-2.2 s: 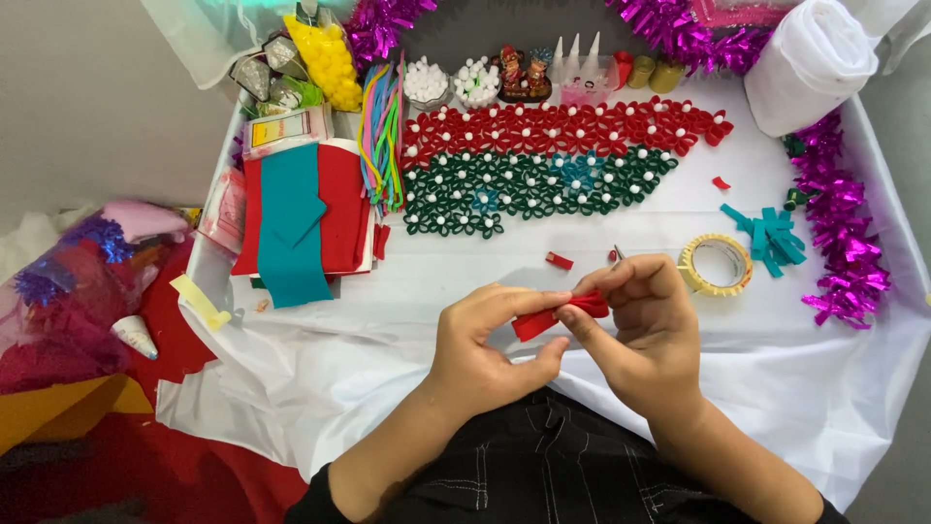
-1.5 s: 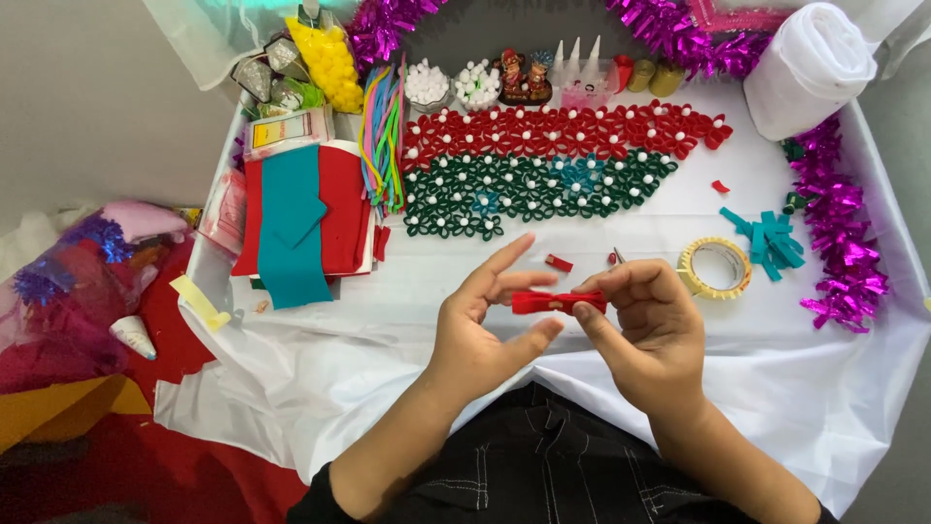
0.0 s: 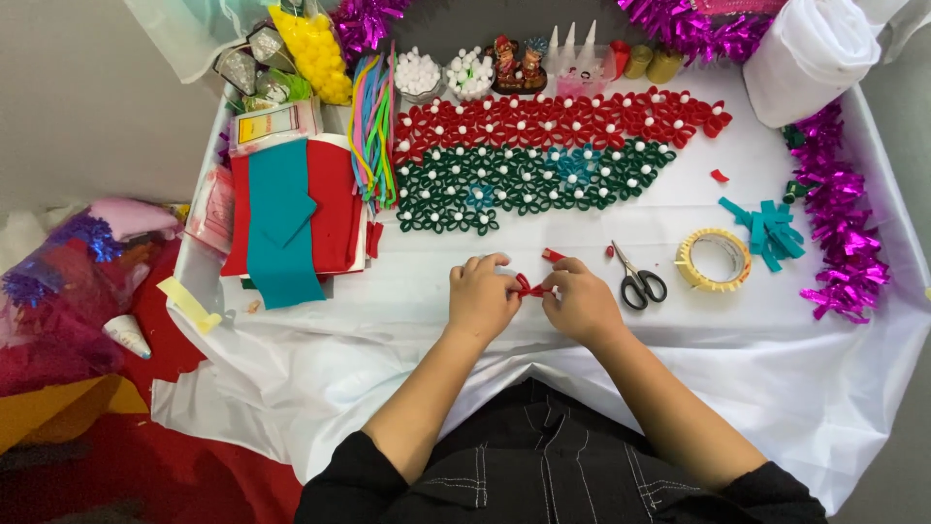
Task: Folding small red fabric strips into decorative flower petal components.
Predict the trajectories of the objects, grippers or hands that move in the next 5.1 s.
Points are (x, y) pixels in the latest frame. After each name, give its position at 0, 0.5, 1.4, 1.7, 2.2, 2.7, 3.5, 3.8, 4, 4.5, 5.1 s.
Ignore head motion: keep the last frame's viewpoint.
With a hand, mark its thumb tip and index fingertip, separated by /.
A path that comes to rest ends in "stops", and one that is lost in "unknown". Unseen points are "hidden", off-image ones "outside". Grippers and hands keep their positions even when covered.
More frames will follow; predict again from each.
red fabric flower: (529, 288) (530, 289) (532, 292) (544, 294) (546, 297) (547, 298) (548, 289) stops
left hand: (514, 297)/(518, 291) (522, 298)/(521, 293) (523, 295)/(524, 290) (503, 284)/(503, 272) (489, 279)/(484, 263) (488, 281)/(485, 269) stops

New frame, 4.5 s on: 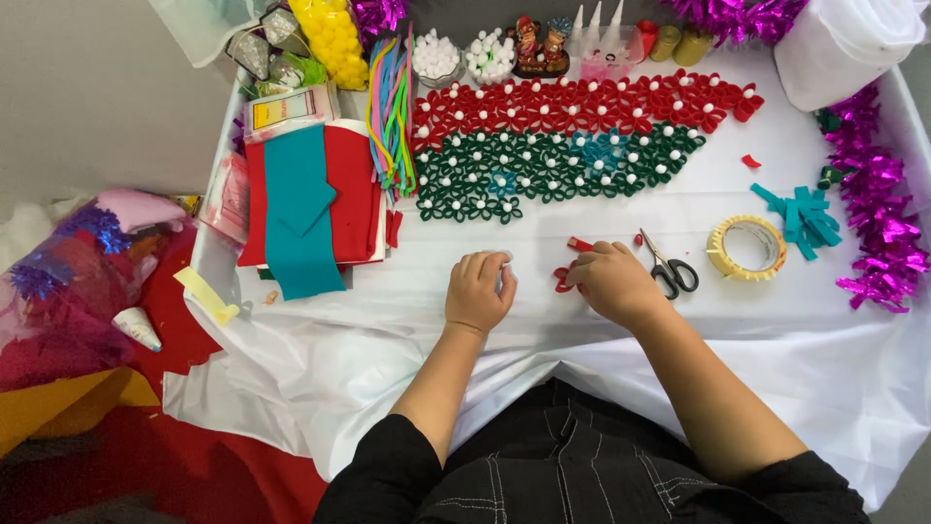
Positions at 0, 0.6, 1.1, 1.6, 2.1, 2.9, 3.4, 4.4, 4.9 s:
small red fabric strip: (579, 245) (579, 245) (579, 245) (579, 245) (579, 245) (583, 240) (644, 217) (769, 146) (769, 146)
left hand: (505, 269)/(509, 260) (505, 270)/(510, 262) (504, 269)/(508, 260) (505, 269)/(507, 259) (505, 267)/(507, 258) (439, 252)/(436, 243) (460, 248)/(452, 244) (464, 257)/(454, 239) (421, 142)/(420, 126)
right hand: (588, 289)/(568, 285) (586, 290)/(569, 283) (590, 289)/(577, 281) (587, 271)/(580, 264) (588, 278)/(573, 264) (589, 249)/(576, 228) (645, 216)/(654, 198) (631, 256)/(622, 248) (628, 263)/(620, 260)

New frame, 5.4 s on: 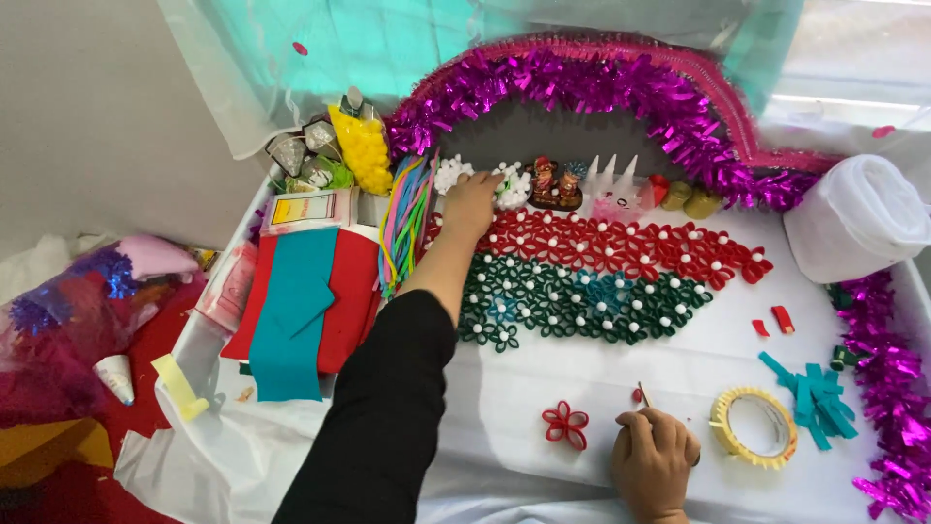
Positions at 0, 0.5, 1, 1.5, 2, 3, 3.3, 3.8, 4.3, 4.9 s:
small white pom-pom: hidden hidden hidden (524, 199) (510, 402) (524, 412) (522, 413) (523, 406) stops
left hand: (484, 196)/(500, 176) (505, 180)/(503, 173) (523, 152)/(503, 159) (532, 207)/(524, 197) (507, 405)/(508, 403) (526, 413)/(514, 405) (525, 414)/(517, 406) (527, 408)/(516, 400) (526, 411)/(513, 404) (522, 414)/(518, 398)
right hand: (631, 430)/(623, 422) (627, 436)/(621, 426) (629, 433)/(622, 425) (626, 430)/(620, 424) (634, 429)/(629, 423) (639, 422)/(634, 429) (646, 428)/(638, 431) (837, 474)/(835, 474) (793, 459)/(796, 465) (797, 454)/(808, 474)

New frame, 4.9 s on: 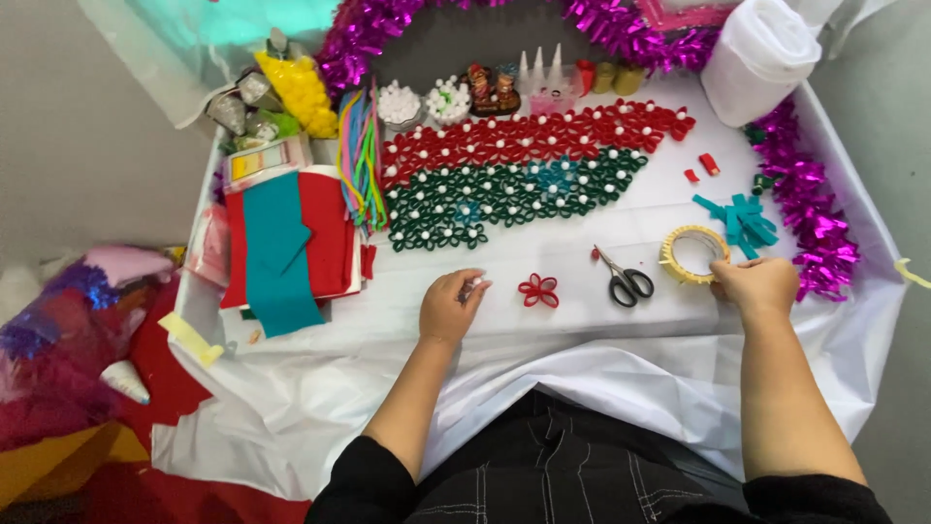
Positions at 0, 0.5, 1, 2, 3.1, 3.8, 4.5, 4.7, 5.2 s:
small white pom-pom: (482, 282) (508, 288) (543, 351) (534, 364) (540, 382) (543, 384) stops
left hand: (487, 287)/(481, 275) (512, 299)/(500, 271) (557, 367)/(545, 339) (534, 378)/(520, 357) (540, 401)/(533, 377) (546, 406)/(532, 383) (546, 400)/(531, 386) (546, 400)/(528, 387) (543, 389)/(529, 384)
right hand: (719, 267)/(730, 279) (624, 270)/(616, 268) (558, 351)/(554, 358) (570, 379)/(572, 354) (550, 377)/(570, 368) (552, 384)/(573, 363) (553, 381)/(582, 354) (572, 379)/(578, 349) (553, 400)/(548, 369)

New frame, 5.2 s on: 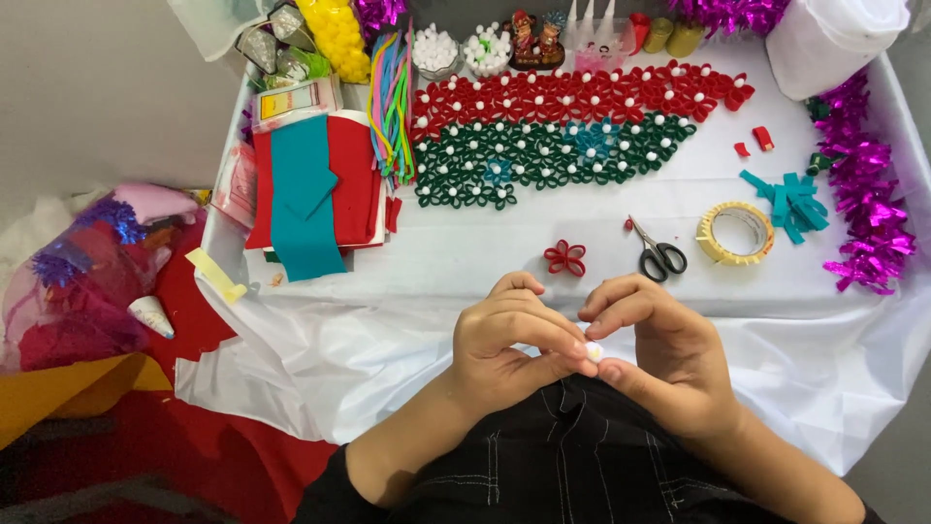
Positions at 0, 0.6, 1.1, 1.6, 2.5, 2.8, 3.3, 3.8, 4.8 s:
small white pom-pom: (594, 352) (602, 336) (597, 243) (568, 255) (569, 257) (567, 256) stops
left hand: (589, 361)/(575, 354) (593, 341)/(565, 316) (483, 234)/(466, 223) (468, 243)/(460, 240) (466, 243)/(462, 243) (467, 244)/(463, 243) (467, 243)/(464, 243) (468, 242)/(464, 242) (549, 272)/(544, 265)
right hand: (597, 373)/(594, 341) (607, 356)/(612, 331) (594, 254)/(602, 242) (573, 263)/(572, 254) (571, 263)/(578, 255) (571, 263)/(572, 256) (566, 263)/(558, 259) (575, 254)/(565, 248) (569, 277)/(569, 261)

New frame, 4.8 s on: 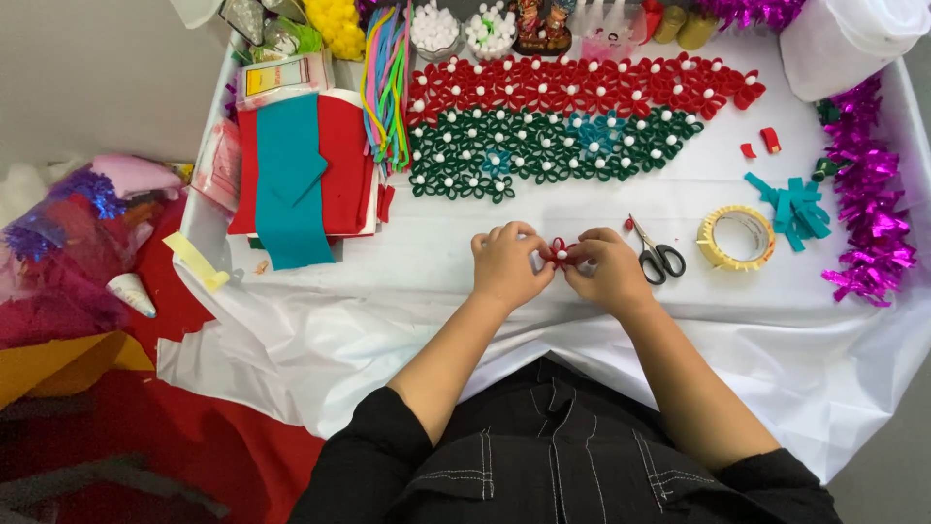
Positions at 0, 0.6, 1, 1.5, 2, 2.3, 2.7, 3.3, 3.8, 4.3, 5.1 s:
red fabric flower: (559, 255) (560, 253) (559, 255) (555, 251) (561, 257) (564, 259) (568, 254) (748, 115) (741, 106) (744, 108) (751, 113)
small white pom-pom: (561, 255) (560, 256) (561, 255) (561, 254) (564, 256) (568, 258) (573, 250) (758, 111) (747, 103) stops
left hand: (548, 266)/(543, 259) (549, 263)/(550, 258) (556, 259)/(559, 251) (552, 254)/(557, 242) (488, 228)/(483, 213) (491, 228)/(484, 220) stops
right hand: (568, 272)/(568, 256) (568, 267)/(567, 256) (571, 267)/(572, 255) (571, 268)/(571, 256) (578, 278)/(583, 273) (571, 285)/(573, 280) (579, 273)/(582, 272) (759, 133)/(765, 136) (746, 121)/(753, 119) (740, 117)/(744, 118) (759, 123)/(780, 109)

